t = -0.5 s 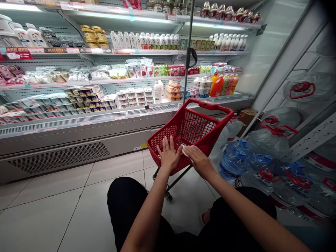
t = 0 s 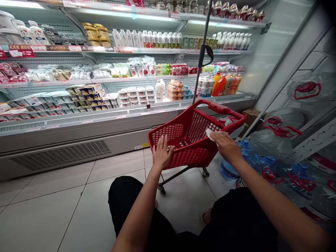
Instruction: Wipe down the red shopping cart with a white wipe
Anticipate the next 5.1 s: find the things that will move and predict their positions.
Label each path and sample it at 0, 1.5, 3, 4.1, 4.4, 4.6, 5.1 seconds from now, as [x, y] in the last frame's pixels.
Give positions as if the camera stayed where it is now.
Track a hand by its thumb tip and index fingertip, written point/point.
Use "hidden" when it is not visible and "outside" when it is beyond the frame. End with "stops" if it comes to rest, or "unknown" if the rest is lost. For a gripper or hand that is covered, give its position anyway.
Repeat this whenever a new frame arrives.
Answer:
red shopping cart: [191, 139] [192, 138] [188, 139] [186, 136] stops
white wipe: [210, 134] [200, 143] [206, 137] [188, 152] [193, 152] [199, 158] [196, 148]
left hand: [173, 146]/[166, 136] [190, 155]/[187, 143] [185, 159]/[186, 144] [183, 168]/[180, 147] [178, 166]/[179, 145] [180, 165]/[180, 145] [192, 169]/[188, 144]
right hand: [217, 143]/[208, 135] [210, 149]/[200, 140] [211, 147]/[204, 135] [197, 160]/[187, 150] [201, 160]/[192, 148] [203, 156]/[196, 151] [194, 155]/[188, 145]

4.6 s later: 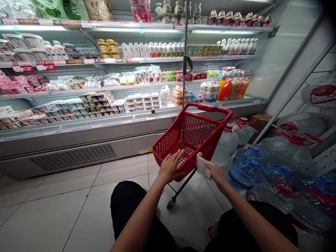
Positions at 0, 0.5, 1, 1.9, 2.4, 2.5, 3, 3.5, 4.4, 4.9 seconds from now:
red shopping cart: [190, 140] [189, 141] [189, 140] [193, 138] [190, 141] [191, 141] [188, 143] [188, 146] [190, 148] [191, 148]
white wipe: [203, 165] [199, 155] [196, 154] [190, 163] [219, 159] [208, 163] [219, 159] [220, 161] [225, 158] [189, 149]
left hand: [183, 172]/[183, 151] [195, 177]/[191, 151] [192, 175]/[186, 147] [189, 170]/[188, 151] [200, 180]/[199, 156] [202, 182]/[203, 158] [194, 172]/[193, 150] [199, 170]/[200, 151] [180, 156]/[182, 143] [181, 157]/[183, 140]
right hand: [207, 164]/[200, 158] [198, 163]/[192, 151] [198, 164]/[192, 154] [191, 171]/[190, 158] [215, 170]/[216, 157] [206, 172]/[206, 159] [219, 169]/[217, 156] [224, 173]/[222, 159] [226, 167]/[228, 154] [193, 160]/[191, 147]

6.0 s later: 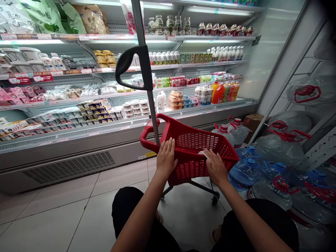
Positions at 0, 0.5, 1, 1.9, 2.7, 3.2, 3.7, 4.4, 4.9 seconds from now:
red shopping cart: [189, 150] [189, 150] [190, 149] [190, 148] [185, 148] stops
white wipe: [204, 153] [189, 152] [183, 157] [211, 153] [209, 155] [198, 157] [196, 157] [204, 163] [205, 171]
left hand: [176, 158]/[175, 140] [176, 160]/[177, 142] [179, 158]/[181, 142] [181, 161]/[183, 142] [179, 159]/[179, 142] [179, 161]/[180, 143] [185, 162]/[184, 144] [189, 161]/[185, 146] [191, 158]/[181, 146]
right hand: [207, 160]/[202, 149] [198, 162]/[191, 151] [183, 159]/[179, 146] [216, 166]/[211, 152] [214, 167]/[208, 153] [202, 163]/[196, 151] [202, 164]/[197, 151] [212, 175]/[206, 161] [218, 185]/[206, 171]

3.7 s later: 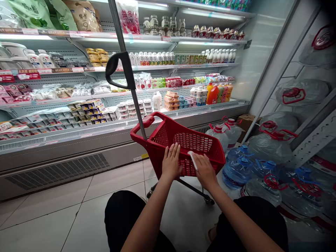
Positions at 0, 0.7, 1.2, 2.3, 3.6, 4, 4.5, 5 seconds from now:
red shopping cart: [178, 148] [177, 148] [179, 148] [179, 148] [180, 151] [185, 148] [193, 148] [198, 151]
white wipe: [192, 158] [200, 165] [201, 173] [201, 176] [190, 158] [179, 180] [197, 156] [191, 166]
left hand: [181, 164]/[180, 146] [185, 163]/[181, 147] [187, 160]/[177, 148] [193, 167]/[187, 151] [173, 165]/[169, 152] [175, 165]/[171, 153] [178, 165]/[173, 153] [182, 162]/[172, 148]
right hand: [197, 165]/[193, 153] [208, 176]/[202, 162] [214, 186]/[202, 173] [204, 184]/[195, 171] [201, 169]/[189, 160] [185, 190]/[170, 177] [203, 165]/[195, 152] [202, 173]/[191, 161]

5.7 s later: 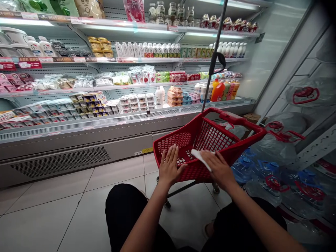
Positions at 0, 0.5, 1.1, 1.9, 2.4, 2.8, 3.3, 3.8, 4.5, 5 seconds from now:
red shopping cart: [201, 148] [198, 150] [195, 150] [195, 150] [195, 150] [195, 150] [191, 149] [186, 150] [191, 153] [195, 149]
white wipe: [200, 157] [189, 163] [203, 154] [221, 148] [203, 155] [236, 141] [217, 146] [205, 147] [217, 148] [236, 145]
left hand: [186, 164]/[178, 146] [192, 168]/[184, 149] [201, 164]/[193, 147] [200, 165]/[195, 148] [201, 166]/[195, 148] [205, 167]/[198, 149] [195, 164]/[191, 147] [200, 158]/[195, 143] [207, 164]/[203, 146] [232, 168]/[224, 145]
right hand: [210, 165]/[201, 152] [194, 171]/[185, 159] [213, 164]/[204, 151] [231, 161]/[222, 148] [211, 166]/[203, 153] [239, 152]/[235, 138] [224, 155]/[215, 144] [211, 156]/[202, 144] [226, 161]/[218, 147] [228, 156]/[242, 146]

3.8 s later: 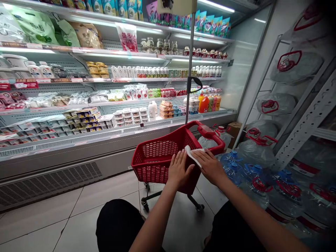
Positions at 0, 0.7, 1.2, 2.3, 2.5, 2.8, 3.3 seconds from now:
red shopping cart: [177, 158] [182, 160] [186, 157] [184, 159] stops
white wipe: [193, 154] [204, 154] [219, 150] [232, 137] [217, 145] [224, 134] [218, 140]
left hand: [190, 165]/[185, 151] [196, 169]/[191, 154] [218, 171]/[209, 151] [224, 169]/[215, 150] [225, 164]/[215, 145] [225, 166]/[214, 146] [225, 170]/[216, 150]
right hand: [199, 162]/[191, 151] [212, 165]/[203, 153] [214, 161]/[223, 151] [226, 145]/[233, 134] [216, 156]/[220, 144] [225, 136]/[224, 131] [219, 145]/[216, 140]

